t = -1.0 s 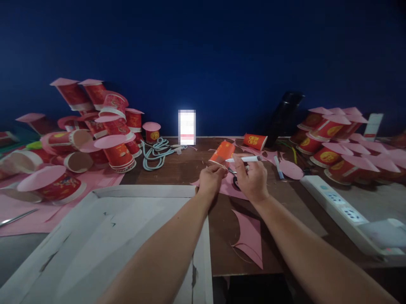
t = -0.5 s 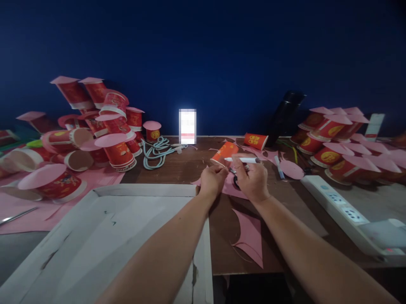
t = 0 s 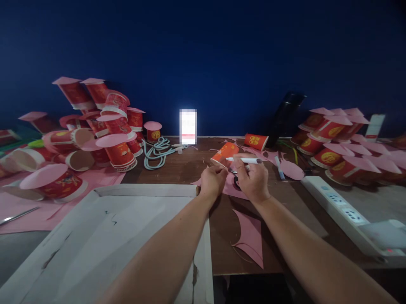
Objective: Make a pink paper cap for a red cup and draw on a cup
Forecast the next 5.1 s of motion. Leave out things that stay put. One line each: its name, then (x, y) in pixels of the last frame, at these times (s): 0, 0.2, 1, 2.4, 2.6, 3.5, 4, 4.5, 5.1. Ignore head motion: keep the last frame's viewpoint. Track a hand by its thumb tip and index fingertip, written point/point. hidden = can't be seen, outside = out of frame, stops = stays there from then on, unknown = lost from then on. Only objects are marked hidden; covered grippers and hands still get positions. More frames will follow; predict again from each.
white marker pen: (244, 160) (242, 161) (246, 160) (242, 161) (242, 161) (247, 160) (243, 159) (249, 159) (252, 160)
left hand: (225, 170)/(229, 175) (225, 170)/(228, 176) (222, 163)/(223, 164) (227, 165)/(229, 168) (227, 165)/(229, 169) (223, 160)/(224, 160) (227, 160)/(228, 161) (236, 164)/(236, 166) (239, 166)/(240, 168)
right hand: (236, 161)/(234, 158) (236, 161)/(233, 159) (239, 159)/(236, 154) (235, 161)/(232, 158) (235, 161)/(231, 159) (239, 157)/(242, 150) (237, 155)/(239, 152) (242, 152)/(239, 155) (243, 149)/(236, 152)

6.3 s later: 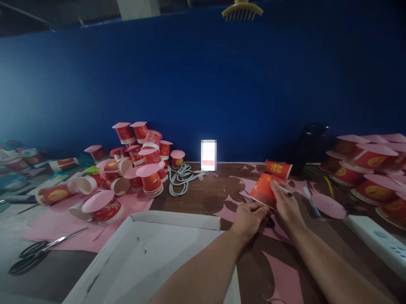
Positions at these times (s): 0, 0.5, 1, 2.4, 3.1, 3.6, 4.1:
red paper cup: (266, 190) (267, 190) (250, 196) (246, 191) stops
white marker pen: (285, 191) (288, 193) (268, 190) (277, 194) stops
left hand: (272, 205)/(275, 213) (266, 200)/(269, 205) (232, 185)/(255, 185) (238, 184)/(243, 183) (239, 184)/(241, 182) (238, 184)/(243, 183) (237, 183)/(246, 183)
right hand: (272, 181)/(268, 186) (275, 184)/(269, 185) (260, 188)/(257, 182) (268, 193)/(263, 185) (265, 193)/(260, 186) (265, 193)/(262, 185) (267, 192)/(264, 184)

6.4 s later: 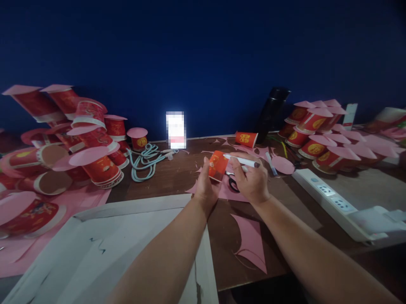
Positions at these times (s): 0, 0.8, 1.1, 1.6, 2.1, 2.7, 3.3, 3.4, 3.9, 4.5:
left hand: (207, 158)/(217, 155) (207, 157)/(217, 155) (206, 157)/(216, 156) (206, 157)/(217, 155) (214, 161)/(217, 159) (214, 163)/(214, 163) (215, 163)/(217, 160) (215, 163)/(216, 160) (213, 163)/(215, 161) (212, 163)/(213, 161)

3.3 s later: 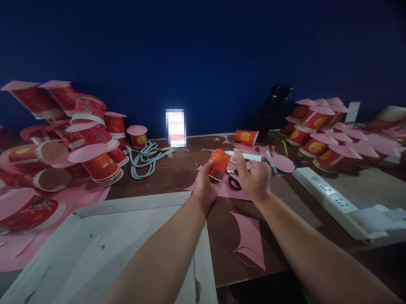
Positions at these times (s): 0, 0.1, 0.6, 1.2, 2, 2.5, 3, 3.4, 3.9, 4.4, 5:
white marker pen: (246, 155) (246, 155) (245, 156) (245, 156) (244, 157) (243, 157) (242, 159) (240, 160) (239, 161) (238, 161) (247, 162)
left hand: (215, 161)/(216, 158) (215, 161)/(216, 158) (213, 161)/(215, 159) (211, 160)/(213, 159) (209, 160)/(212, 158) (209, 160)/(211, 158) (208, 159)/(212, 158) stops
right hand: (238, 156)/(235, 151) (238, 156)/(235, 151) (238, 156)/(234, 152) (237, 156)/(234, 152) (237, 157)/(233, 153) (236, 157)/(232, 153) (235, 159)/(231, 155) (233, 159)/(230, 156) (232, 161)/(228, 157) (231, 162)/(227, 158) (237, 161)/(233, 155)

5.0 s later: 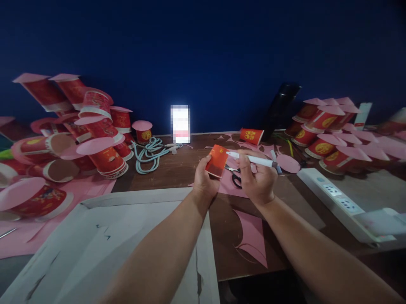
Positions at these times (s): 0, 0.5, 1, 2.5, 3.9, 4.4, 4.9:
white marker pen: (252, 160) (244, 161) (243, 161) (243, 160) (250, 154) (247, 155) (244, 156)
left hand: (210, 155)/(213, 156) (215, 155)/(217, 156) (217, 155)/(218, 156) (211, 156)/(213, 155) (210, 155)/(215, 155) (215, 156)/(218, 155) (227, 159)/(226, 154)
right hand: (242, 159)/(238, 153) (236, 161)/(232, 159) (235, 160)/(231, 156) (235, 161)/(231, 157) (243, 151)/(241, 147) unknown

